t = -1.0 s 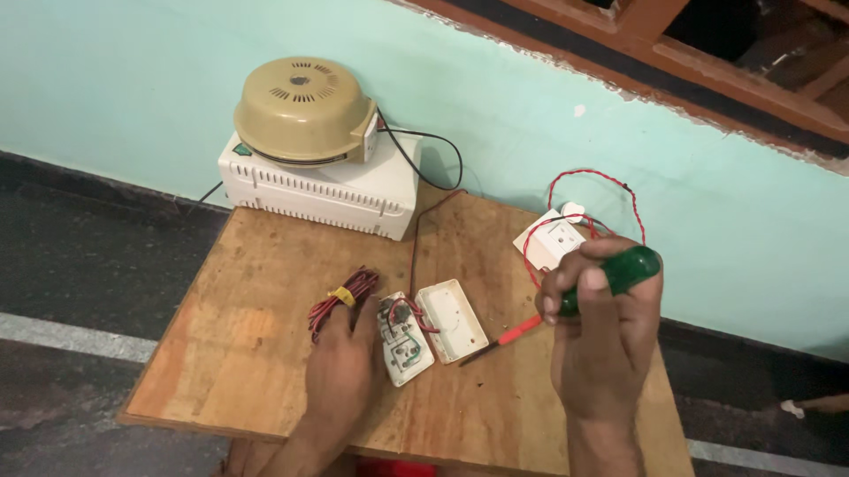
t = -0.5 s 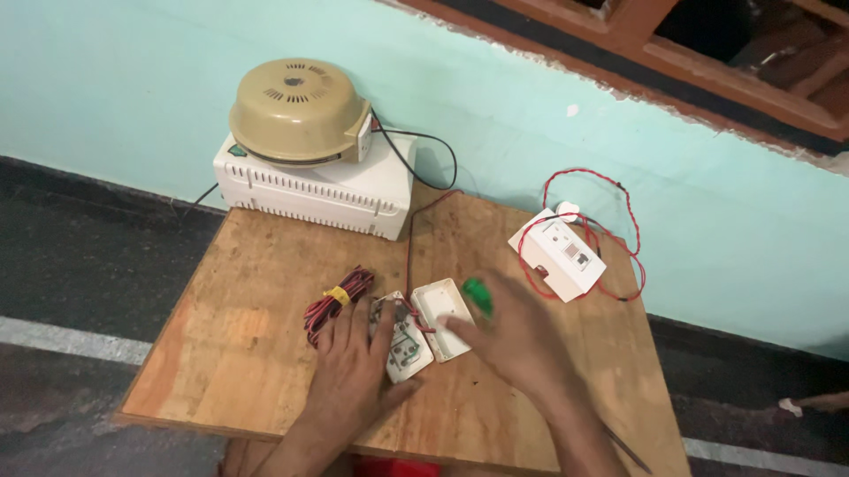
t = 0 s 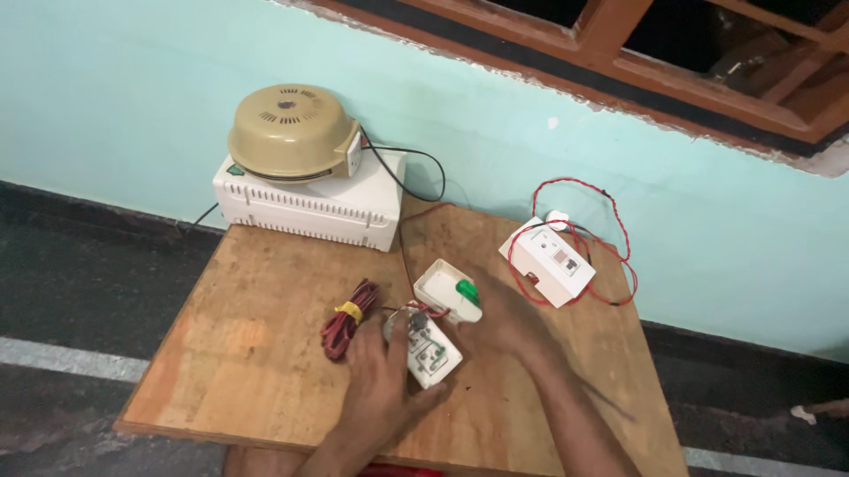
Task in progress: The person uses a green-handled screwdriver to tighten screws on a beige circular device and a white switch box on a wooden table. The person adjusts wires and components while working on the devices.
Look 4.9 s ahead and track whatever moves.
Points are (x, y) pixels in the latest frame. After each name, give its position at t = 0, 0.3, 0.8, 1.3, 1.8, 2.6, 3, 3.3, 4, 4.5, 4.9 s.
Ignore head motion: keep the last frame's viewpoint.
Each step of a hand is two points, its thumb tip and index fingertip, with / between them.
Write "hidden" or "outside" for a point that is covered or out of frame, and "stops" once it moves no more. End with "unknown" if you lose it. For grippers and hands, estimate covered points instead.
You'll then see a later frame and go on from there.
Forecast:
green-handled screwdriver: (468, 291) (490, 274) (545, 302) (524, 310) (524, 312) (535, 280) (507, 278) (506, 296) (498, 301) (496, 295) (489, 301)
white switch plate with wiring: (424, 347) (428, 337) (425, 341) (425, 341) (429, 345) (424, 333) stops
red-black wire bundle with yellow tape: (349, 315) (353, 306) (365, 305) (342, 278) stops
left hand: (445, 387)/(402, 311) (448, 385)/(404, 305) (380, 349)/(385, 307) (335, 313)/(351, 281) (458, 387)/(411, 323) (442, 378)/(397, 299) (441, 381)/(396, 301) (438, 371)/(394, 298) stops
right hand: (462, 329)/(466, 271) (468, 304)/(487, 248) (629, 288)/(582, 278) (592, 290)/(554, 284) (609, 300)/(550, 298) (662, 241)/(590, 263) (607, 237)/(555, 249) (611, 245)/(561, 272) (593, 246)/(544, 281) (588, 252)/(556, 264) (578, 247)/(543, 272)

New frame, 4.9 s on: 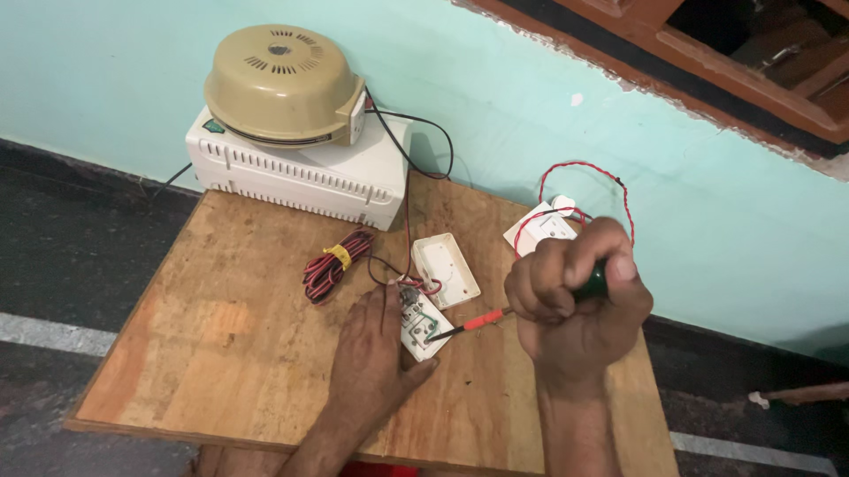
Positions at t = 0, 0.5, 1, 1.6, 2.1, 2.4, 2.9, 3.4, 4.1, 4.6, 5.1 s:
left hand: (431, 364)/(392, 280) (409, 340)/(434, 322) (413, 332)/(429, 326) (410, 337)/(428, 331) (397, 348)/(405, 333) (405, 360)/(406, 345) (404, 358)/(409, 339) (392, 353)/(396, 323) stops
right hand: (633, 255)/(583, 278) (568, 292)/(578, 257) (567, 294)/(578, 256) (566, 294)/(579, 246) (554, 304)/(579, 262) (565, 304)/(585, 268) (577, 303)/(584, 263) (566, 299)/(604, 290) (570, 296)/(604, 280) (560, 285)/(608, 271) (544, 287)/(592, 272)

